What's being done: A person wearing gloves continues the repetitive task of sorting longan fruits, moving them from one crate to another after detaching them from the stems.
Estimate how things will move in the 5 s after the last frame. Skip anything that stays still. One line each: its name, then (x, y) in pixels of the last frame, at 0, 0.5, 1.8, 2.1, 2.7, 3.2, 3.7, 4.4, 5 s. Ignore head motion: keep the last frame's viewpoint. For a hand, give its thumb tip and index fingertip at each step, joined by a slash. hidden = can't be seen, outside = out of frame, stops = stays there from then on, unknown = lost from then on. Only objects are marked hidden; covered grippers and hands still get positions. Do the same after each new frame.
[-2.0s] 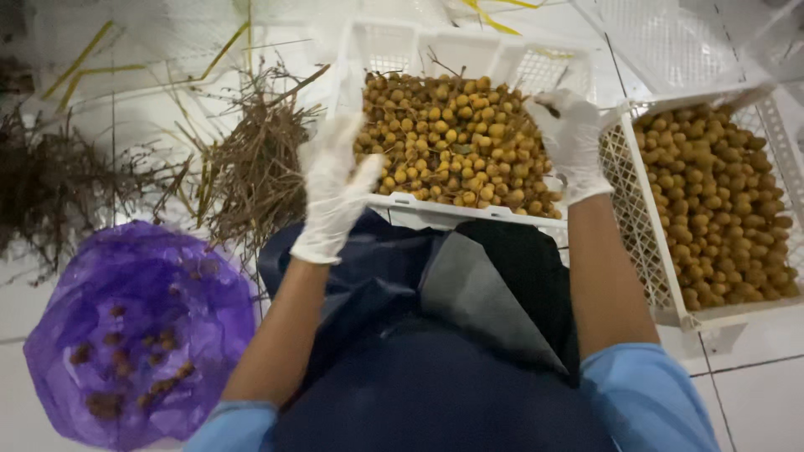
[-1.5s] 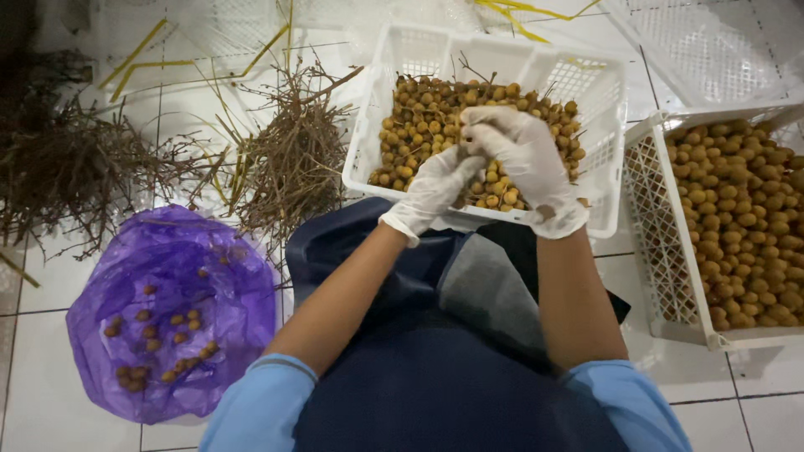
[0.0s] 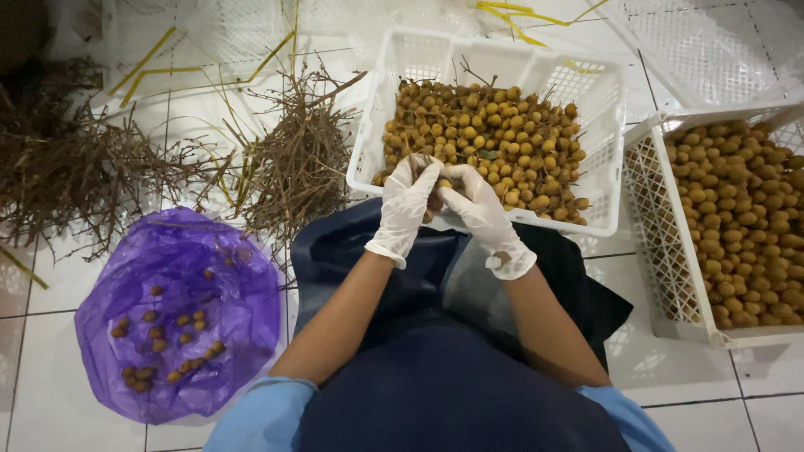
longan sprig with a cluster of fruit: (432, 188) (409, 178) (425, 229) (442, 217) (424, 219) (415, 205) (414, 207) (367, 205) (405, 205)
left hand: (441, 169)/(441, 174) (418, 158)/(424, 167) (450, 192)/(436, 185) (441, 195)/(441, 203) (428, 185)/(426, 185) (417, 178)/(418, 194) (425, 182)/(421, 188) (365, 171)/(365, 178) (399, 167)/(404, 180)
right hand: (442, 192)/(442, 181) (497, 147)/(487, 164) (433, 232)/(440, 240) (458, 211)/(460, 214) (440, 223)/(438, 221) (477, 198)/(469, 199) (434, 221)/(442, 218) (670, 196)/(679, 204) (558, 215)/(557, 192)

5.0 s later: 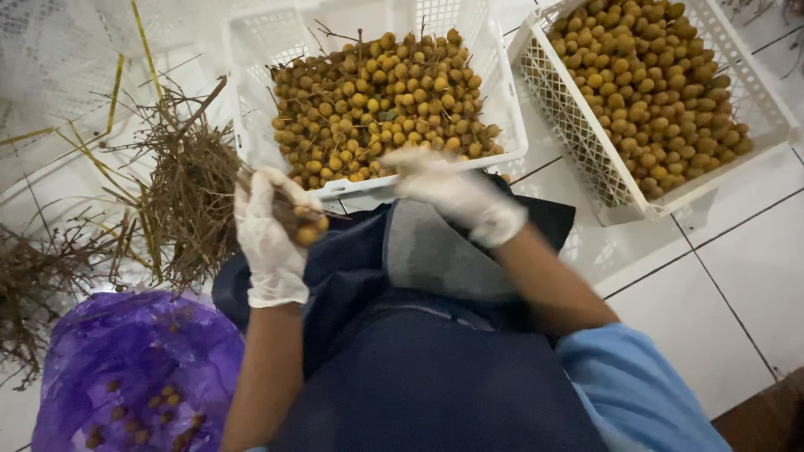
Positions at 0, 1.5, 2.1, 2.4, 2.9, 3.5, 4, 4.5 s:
longan sprig with a cluster of fruit: (294, 213) (80, 175) hidden hidden hidden hidden hidden hidden
thin longan twig: hidden hidden hidden hidden (305, 134) (312, 184) (268, 236) hidden
round longan fruit: hidden hidden hidden hidden hidden (341, 190) (324, 239) (344, 216)
left hand: (269, 177)/(280, 189) (116, 185)/(109, 197) (315, 124)/(311, 75) (313, 122)/(318, 107) (319, 125)/(321, 133) (322, 204)/(315, 196) (263, 215)/(255, 208) (294, 153)/(269, 128)
right hand: (458, 159)/(449, 136) (434, 162)/(432, 138) (617, 111)/(631, 80) (588, 125)/(599, 95) (398, 138)/(377, 100) (343, 185)/(337, 174) (324, 262)/(316, 244) (343, 235)/(331, 232)

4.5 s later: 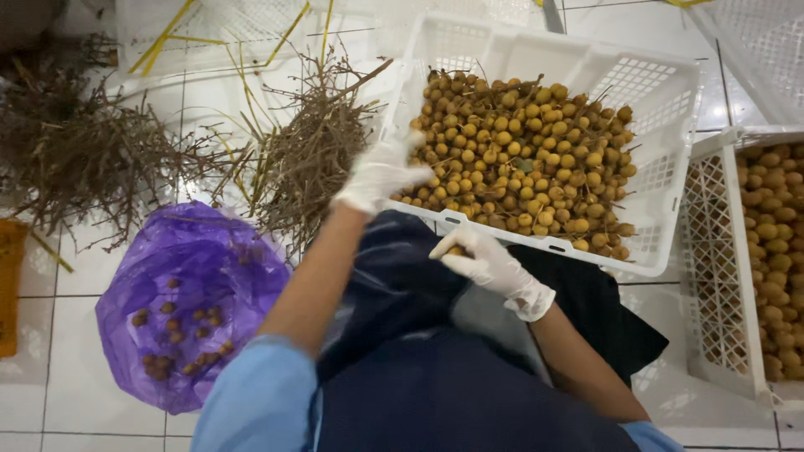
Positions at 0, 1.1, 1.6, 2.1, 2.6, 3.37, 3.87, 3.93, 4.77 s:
branched longan sprig: hidden (433, 145) (442, 215) (432, 249) (424, 274) (432, 286) (418, 293) (401, 287) (389, 253)
left hand: (434, 171)/(420, 136) (452, 137)/(453, 150) (442, 184)/(447, 189) (431, 206)/(437, 213) (421, 255)/(428, 274) (450, 277)/(453, 291) (431, 262)/(436, 271) (414, 253)/(421, 262) (357, 229)/(374, 232)
right hand: (443, 268)/(433, 260) (481, 221)/(474, 195) (470, 218)/(469, 210) (524, 219)/(504, 209) (502, 238)/(482, 233) (460, 254)/(466, 244) (555, 257)/(527, 274) (617, 250)/(582, 266) (393, 290)/(387, 253)

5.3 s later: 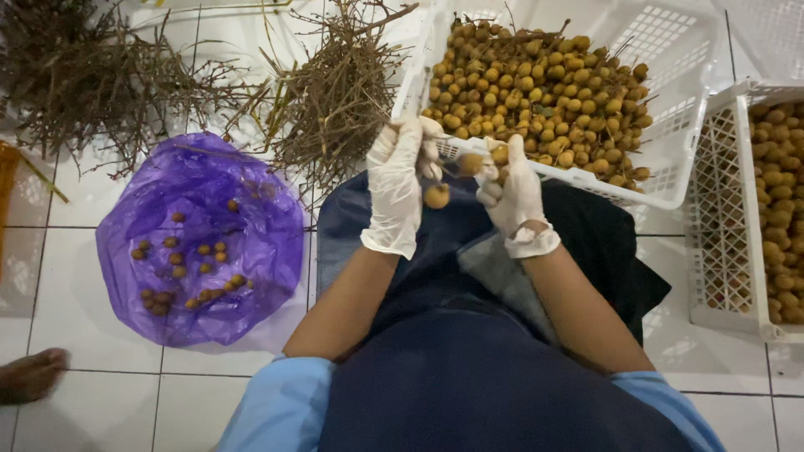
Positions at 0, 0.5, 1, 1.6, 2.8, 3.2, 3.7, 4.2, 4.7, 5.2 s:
branched longan sprig: (440, 154) (417, 149) (424, 152) (426, 153) (420, 156) (395, 145) (359, 133) (420, 121) (403, 113) (433, 116)
round longan fruit: hidden hidden hidden hidden hidden hidden hidden hidden (427, 121) (467, 127)
left hand: (411, 124)/(432, 134) (378, 115)/(403, 124) (395, 122)/(411, 130) (407, 125)/(425, 134) (392, 119)/(413, 128) (345, 105)/(376, 115) (324, 88)/(354, 98) (403, 112)/(416, 104) (370, 89)/(391, 91) (399, 74)/(424, 83)
right hand: (521, 144)/(489, 161) (547, 141)/(513, 147) (459, 203)/(465, 149) (456, 205)/(458, 173) (436, 212)/(438, 179) (461, 198)/(463, 177) (461, 191)/(475, 158) (452, 161)/(454, 141) (561, 203)/(567, 193) (619, 196)/(608, 131)

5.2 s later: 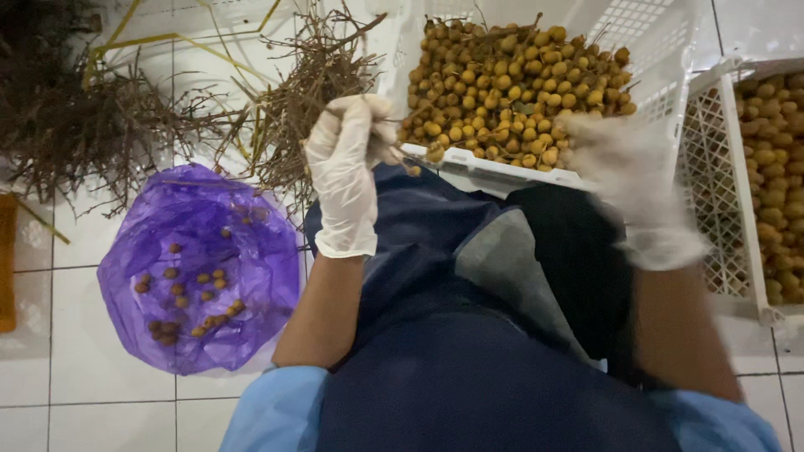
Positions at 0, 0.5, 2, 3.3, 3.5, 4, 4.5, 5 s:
long-stemmed longan sprig: hidden hidden hidden (550, 71) (580, 55) (534, 68) (535, 110) (628, 84)
round longan fruit: (435, 153) (369, 200) (371, 177) hidden hidden hidden hidden hidden
round longan fruit: hidden hidden hidden hidden hidden (472, 61) (465, 103) (344, 102)
left hand: (360, 108)/(387, 114) (315, 116)/(263, 85) (389, 191)/(394, 177) (405, 152)/(420, 151) (420, 153)/(430, 143) (480, 102)/(461, 50) (478, 126)/(485, 99) (367, 110)/(367, 96)
right hand: (595, 207)/(581, 139) (370, 192)/(370, 196) (489, 94)/(493, 85) (540, 82)/(550, 88) (591, 58)/(594, 70) (610, 65)/(613, 60) (594, 119)/(592, 106) (670, 122)/(663, 109)

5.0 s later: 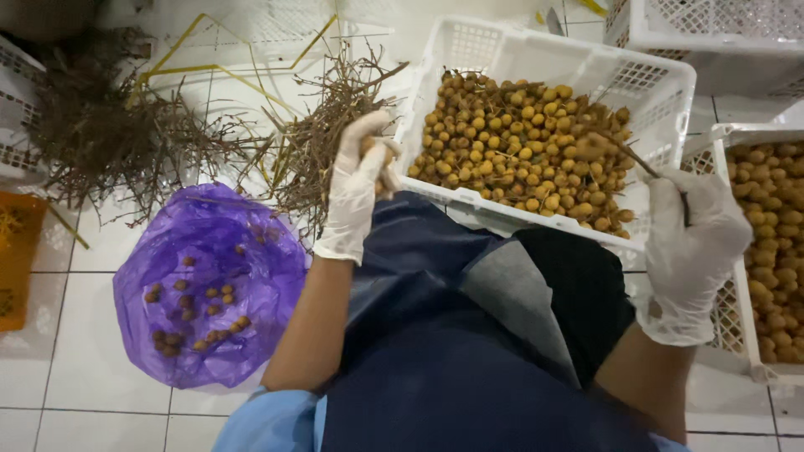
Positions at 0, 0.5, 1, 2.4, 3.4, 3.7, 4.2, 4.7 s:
long-stemmed longan sprig: (624, 151) (533, 185) (502, 177) hidden hidden hidden hidden hidden
round longan fruit: (369, 147) (470, 187) (423, 171) (478, 218) hidden hidden hidden hidden
left hand: (389, 155)/(390, 144) (486, 218)/(492, 161) (427, 180)/(440, 170) (490, 233)/(491, 205) (199, 294)/(192, 282) (204, 285)/(172, 282) (322, 228)/(311, 207) (337, 219)/(339, 205)
right hand: (663, 186)/(655, 175) (582, 208)/(574, 202) (556, 193)/(550, 195) (476, 204)/(456, 195) (798, 218)/outside (567, 167)/(567, 165) (551, 169)/(567, 164) (416, 226)/(416, 204)

